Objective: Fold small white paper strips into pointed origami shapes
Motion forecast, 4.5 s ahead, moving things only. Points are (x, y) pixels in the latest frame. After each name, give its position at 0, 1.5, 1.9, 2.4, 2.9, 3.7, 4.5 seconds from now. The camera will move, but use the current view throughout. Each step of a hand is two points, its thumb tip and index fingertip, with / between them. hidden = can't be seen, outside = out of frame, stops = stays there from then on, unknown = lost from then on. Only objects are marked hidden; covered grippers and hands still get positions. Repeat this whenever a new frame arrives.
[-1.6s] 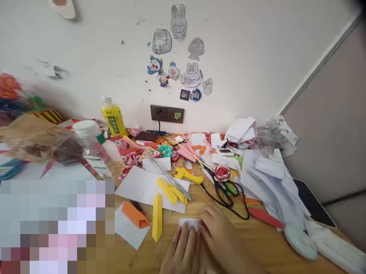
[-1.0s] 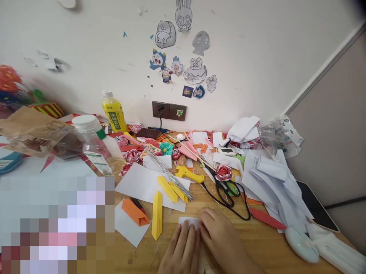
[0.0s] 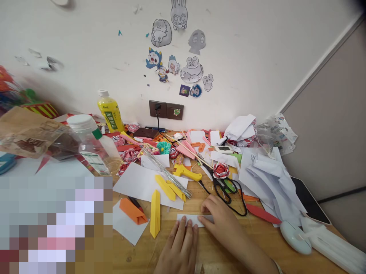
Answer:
small white paper strip: (194, 221) (195, 222) (194, 221) (203, 219) (207, 236) (199, 223) (197, 218)
left hand: (196, 249)/(197, 227) (194, 254)/(184, 229) (201, 250)/(198, 225) (196, 222)/(200, 222) (205, 236)/(207, 239) (195, 230)/(195, 236) (192, 234)/(196, 240)
right hand: (204, 216)/(204, 215) (210, 220)/(214, 221) (207, 220)/(208, 220) (208, 218)/(209, 223) (217, 228)/(206, 234) (206, 240)/(205, 239) (203, 233)/(204, 233)

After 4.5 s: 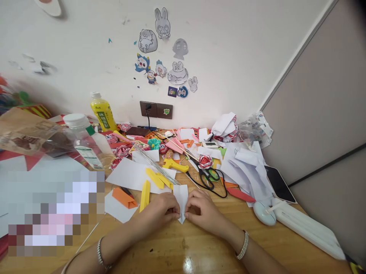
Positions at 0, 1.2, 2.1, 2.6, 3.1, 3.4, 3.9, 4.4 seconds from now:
small white paper strip: (181, 202) (182, 200) (182, 199) (182, 198) (186, 199) (189, 211) (189, 208) (185, 206)
left hand: (176, 215)/(179, 219) (177, 209)/(180, 215) (181, 209)/(181, 207) (180, 207)/(180, 206) (173, 203)/(183, 200) (181, 234)/(196, 218) (180, 216)/(187, 221) (182, 218)/(185, 225)
right hand: (186, 214)/(187, 214) (191, 214)/(187, 218) (196, 211)/(191, 210) (187, 226)/(182, 228) (201, 218)/(200, 223) (203, 203)/(199, 201) (199, 216)/(196, 220) (191, 217)/(191, 219)

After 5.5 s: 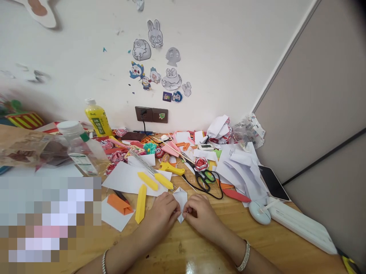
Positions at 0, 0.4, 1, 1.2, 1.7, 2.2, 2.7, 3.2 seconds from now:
left hand: (178, 209)/(179, 214) (176, 208)/(175, 214) (173, 215)/(173, 221) (175, 212)/(173, 217) (174, 210)/(174, 215) (174, 212)/(174, 215) stops
right hand: (185, 214)/(186, 215) (183, 213)/(183, 214) (182, 216)/(183, 217) (183, 216)/(183, 216) (182, 214)/(183, 215) (182, 223)/(181, 227) (182, 230)/(178, 232) (188, 223)/(182, 220)

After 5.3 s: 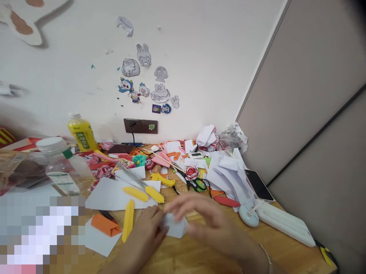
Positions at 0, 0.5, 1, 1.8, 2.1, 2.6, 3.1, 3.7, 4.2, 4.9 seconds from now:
left hand: (164, 225)/(168, 218) (163, 217)/(166, 225) (161, 217)/(165, 224) (163, 216)/(168, 219) (165, 217)/(166, 222) (164, 220)/(168, 220) (164, 220)/(169, 218) (157, 223)/(166, 223) unknown
right hand: (184, 227)/(177, 221) (182, 221)/(181, 217) (184, 217)/(180, 219) (182, 212)/(177, 213) (182, 213)/(182, 215) (184, 218)/(180, 217) (186, 217)/(177, 214) (193, 214)/(184, 215) (190, 214)/(184, 215) (190, 219)/(183, 214)

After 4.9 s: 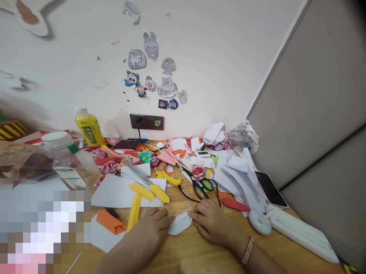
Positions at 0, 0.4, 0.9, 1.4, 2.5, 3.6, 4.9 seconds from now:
small white paper strip: (180, 223) (186, 232) (187, 231) (185, 225) (180, 222) stops
left hand: (168, 229)/(175, 232) (166, 252)/(188, 252) (171, 251)/(190, 252) (173, 238)/(188, 226) (170, 220)/(170, 223) (170, 219)/(169, 227) (172, 220)/(171, 223)
right hand: (197, 221)/(188, 215) (193, 227)/(183, 212) (195, 224)/(188, 216) (189, 232)/(197, 224) (188, 231)/(186, 218) (190, 223)/(192, 225) (187, 219)/(189, 220)

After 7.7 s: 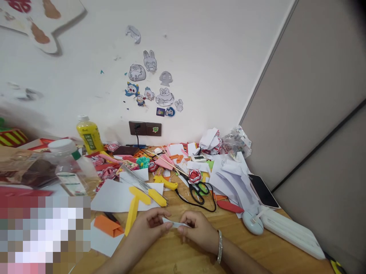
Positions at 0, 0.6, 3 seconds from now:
small white paper strip: (176, 224) (171, 223) (173, 236)
left hand: (172, 222)/(169, 217) (167, 211)/(161, 221) (169, 223)/(171, 247)
right hand: (176, 230)/(179, 230) (178, 227)/(182, 242) (176, 241)/(181, 255)

